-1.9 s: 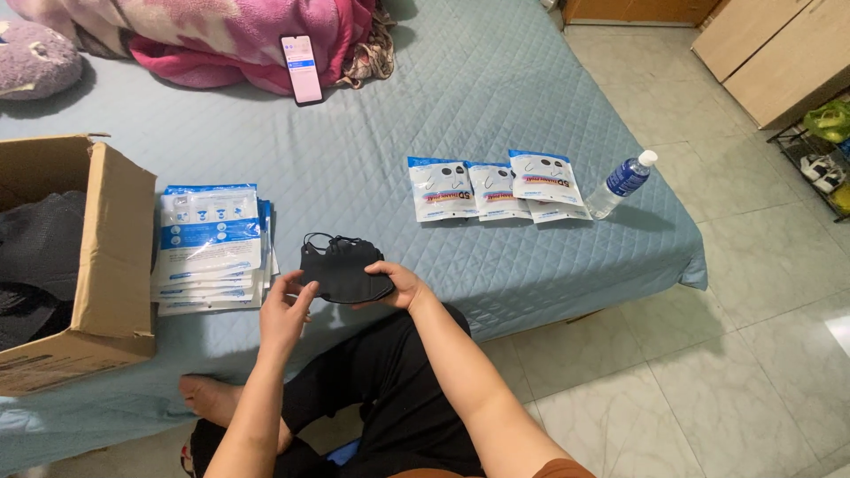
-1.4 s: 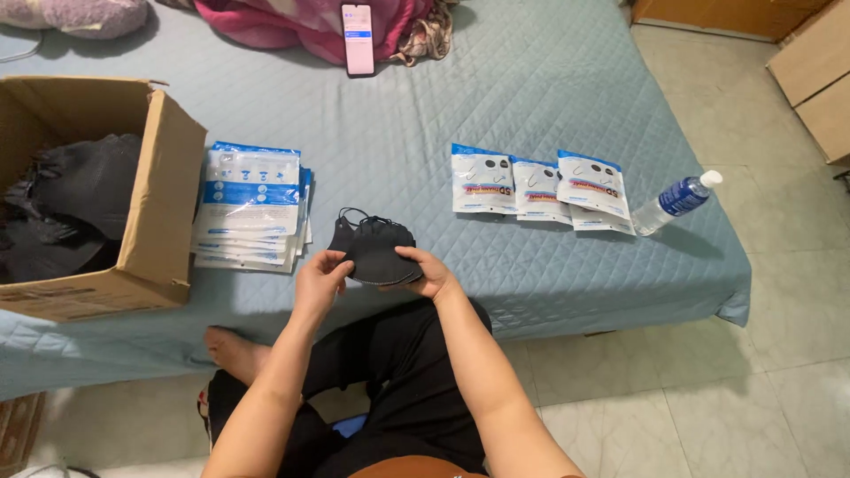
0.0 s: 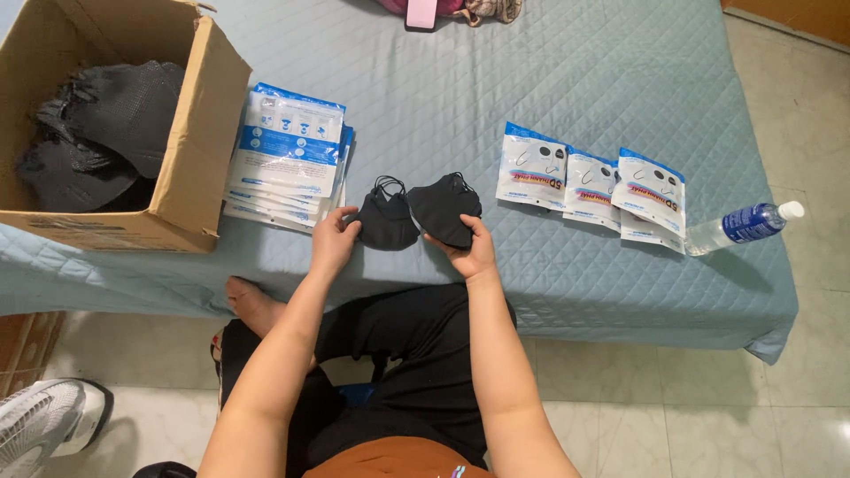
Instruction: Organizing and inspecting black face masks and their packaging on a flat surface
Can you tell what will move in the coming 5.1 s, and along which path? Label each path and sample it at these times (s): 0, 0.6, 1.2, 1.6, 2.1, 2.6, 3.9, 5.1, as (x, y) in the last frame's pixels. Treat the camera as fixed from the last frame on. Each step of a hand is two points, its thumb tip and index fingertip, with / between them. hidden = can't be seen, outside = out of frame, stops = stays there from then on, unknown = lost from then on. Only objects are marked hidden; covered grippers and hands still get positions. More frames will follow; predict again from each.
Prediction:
stack of black face masks: (445, 211) (434, 215) (425, 220) (423, 222) (457, 205) (440, 207) (420, 217) (446, 204)
black face mask: hidden hidden (415, 219) (407, 218) (386, 221) (383, 216) hidden hidden
black face mask: hidden hidden hidden hidden hidden hidden (411, 215) (385, 213)
left hand: (356, 224)/(356, 210) (383, 225)/(385, 225) (394, 215)/(378, 194) (378, 216)/(374, 211) (361, 219)/(359, 208) (358, 220)/(351, 208) (384, 217)/(379, 217) (361, 218)/(358, 205)
right hand: (460, 214)/(450, 209) (447, 216)/(437, 214) (429, 222)/(422, 217) (427, 217)/(420, 216) (469, 200)/(460, 206) (464, 205)/(451, 206) (437, 214)/(422, 217) (462, 209)/(454, 208)

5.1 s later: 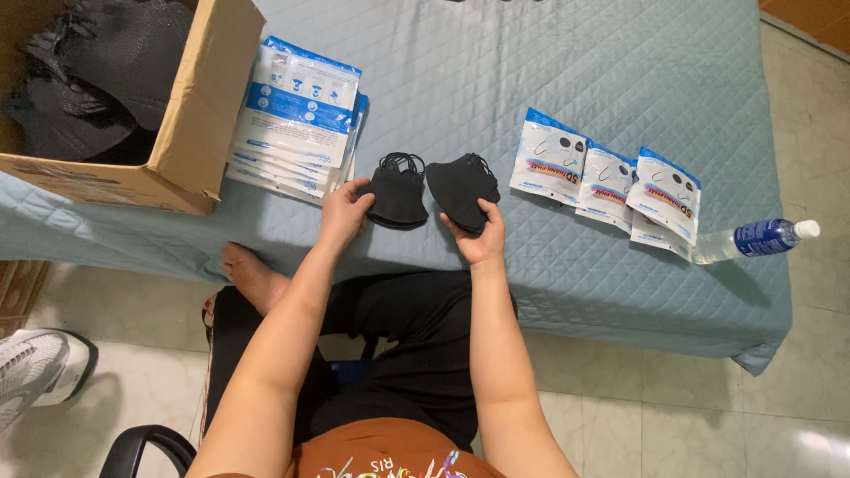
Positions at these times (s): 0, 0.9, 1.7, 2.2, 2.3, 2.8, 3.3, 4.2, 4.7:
stack of black face masks: (462, 191) (433, 203) (466, 193) (469, 195) (466, 193) (443, 197) (427, 208) (432, 208) (434, 206)
black face mask: hidden (424, 201) (401, 169) (396, 197) (396, 196) (386, 198) (386, 198) hidden hidden
left hand: (371, 197)/(369, 183) (395, 197)/(385, 187) (372, 168)/(372, 166) (373, 194)/(372, 182) (372, 195)/(370, 182) (381, 205)/(365, 185) (399, 233)/(383, 180) (396, 205)/(387, 186) (392, 203)/(386, 199)
right hand: (478, 197)/(469, 196) (441, 211)/(438, 199) (468, 197)/(466, 194) (474, 198)/(472, 198) (474, 197)/(472, 197) (455, 205)/(451, 200) (437, 212)/(433, 204) stops

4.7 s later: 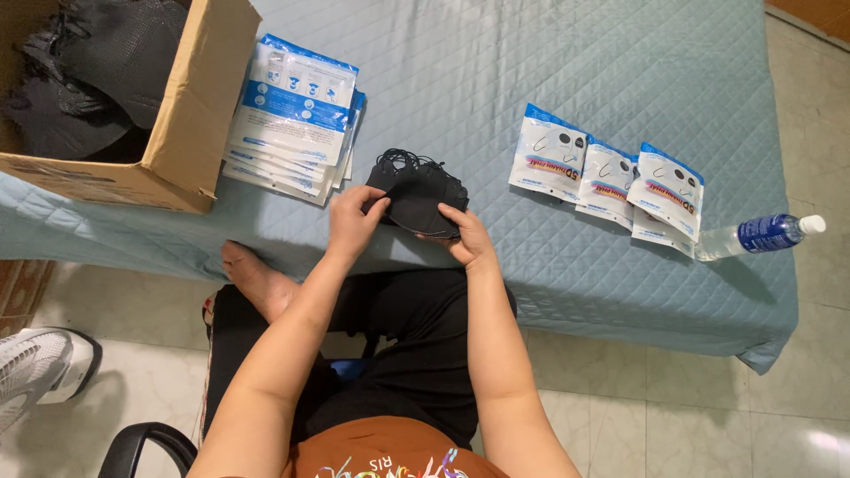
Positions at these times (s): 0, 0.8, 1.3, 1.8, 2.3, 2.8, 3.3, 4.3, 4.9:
stack of black face masks: (432, 202) (464, 190) (460, 191) (458, 192) (457, 191) (442, 193) (433, 201) (464, 190) (454, 191)
black face mask: (417, 200) (395, 190) (395, 190) (394, 190) (394, 190) (387, 193) hidden hidden hidden
black face mask: hidden hidden hidden hidden hidden hidden (423, 200) (396, 190) (395, 189)
left hand: (390, 199)/(384, 196) (367, 194)/(367, 181) (368, 194)/(369, 181) (366, 194)/(368, 181) (367, 195)/(367, 180) (361, 195)/(356, 181) (392, 198)/(385, 179) (368, 193)/(368, 183) (367, 192)/(367, 180)
right hand: (436, 204)/(435, 198) (470, 192)/(468, 191) (466, 194)/(464, 192) (466, 195)/(464, 191) (464, 196)/(462, 191) (453, 200)/(447, 190) (433, 207)/(433, 194) (471, 191)/(468, 192) (469, 192)/(462, 193)

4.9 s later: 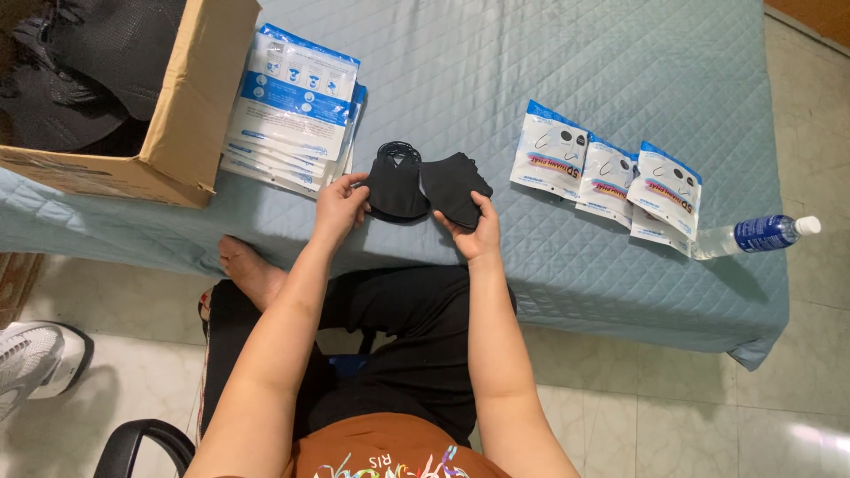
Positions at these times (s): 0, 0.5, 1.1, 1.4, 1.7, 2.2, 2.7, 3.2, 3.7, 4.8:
stack of black face masks: (454, 189) (444, 189) (430, 202) (451, 195) (457, 189) (458, 190) (445, 195) (433, 205) (444, 199) (435, 207)
black face mask: hidden hidden (418, 197) (411, 193) (399, 158) (394, 186) (388, 188) (388, 188) (388, 188) hidden
left hand: (366, 189)/(367, 176) (364, 186)/(365, 172) (388, 194)/(384, 183) (379, 183)/(377, 181) (365, 153)/(363, 151) (362, 185)/(363, 177) (360, 187)/(361, 178) (363, 190)/(364, 185) (362, 192)/(362, 186) (380, 190)/(380, 188)
right hand: (470, 190)/(463, 191) (460, 193)/(453, 190) (432, 204)/(431, 195) (450, 194)/(446, 189) (465, 189)/(461, 188) (468, 190)/(462, 190) (454, 195)/(447, 193) (440, 203)/(436, 201) (457, 195)/(449, 195) (441, 197)/(431, 199)

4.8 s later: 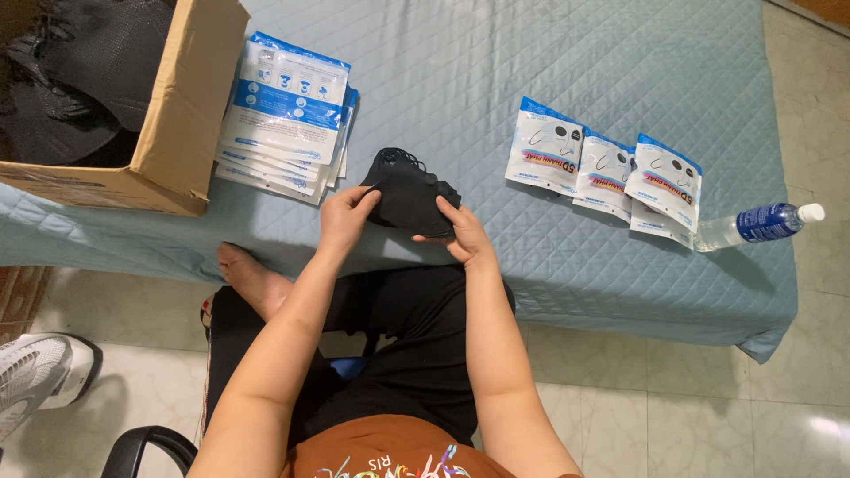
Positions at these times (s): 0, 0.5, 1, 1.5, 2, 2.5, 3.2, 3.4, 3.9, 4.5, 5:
stack of black face masks: (430, 207) (458, 185) (454, 185) (460, 194) (464, 213) (465, 222) (460, 220) (459, 219) (459, 221) stops
black face mask: (409, 199) (393, 181) (392, 190) (384, 191) stops
left hand: (376, 193)/(376, 190) (366, 186)/(365, 176) (367, 193)/(364, 180) (347, 232)/(329, 204) (309, 285)/(300, 283) (291, 279)/(275, 279) (313, 320)/(280, 285) (294, 333)/(280, 302) (295, 338)/(263, 313) (273, 321)/(270, 321) (287, 326)/(284, 328)
right hand: (436, 197)/(426, 200) (477, 184)/(467, 184) (474, 183)/(462, 183) (481, 190)/(466, 190) (481, 212)/(470, 212) (484, 220)/(473, 219) (477, 220)/(467, 217) (477, 216)/(466, 216) (477, 222)/(465, 224) (477, 227)/(464, 227) (473, 228)/(461, 228)

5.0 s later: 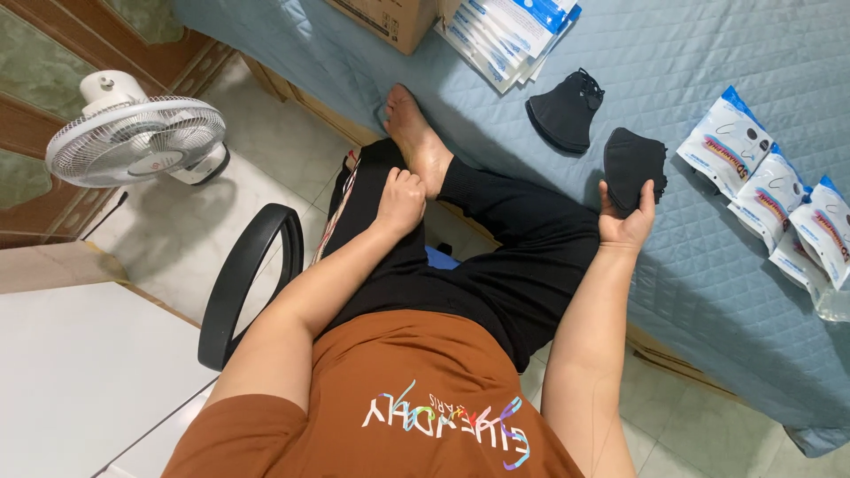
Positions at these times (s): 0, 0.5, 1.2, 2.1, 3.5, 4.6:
stack of black face masks: (634, 169) (633, 166) (605, 165) (598, 164) (626, 152) (597, 136)
black face mask: hidden hidden hidden (589, 160) (565, 112) (571, 104)
left hand: (423, 194)/(420, 194) (401, 161)/(396, 181) (502, 222)/(503, 211) (557, 142)/(552, 141) (531, 106)/(540, 97) (554, 147)/(571, 87)
right hand: (651, 175)/(637, 172) (651, 174)/(637, 171) (626, 174)/(616, 168) (614, 170)/(607, 167) (634, 161)/(632, 161) (608, 146)/(607, 142)

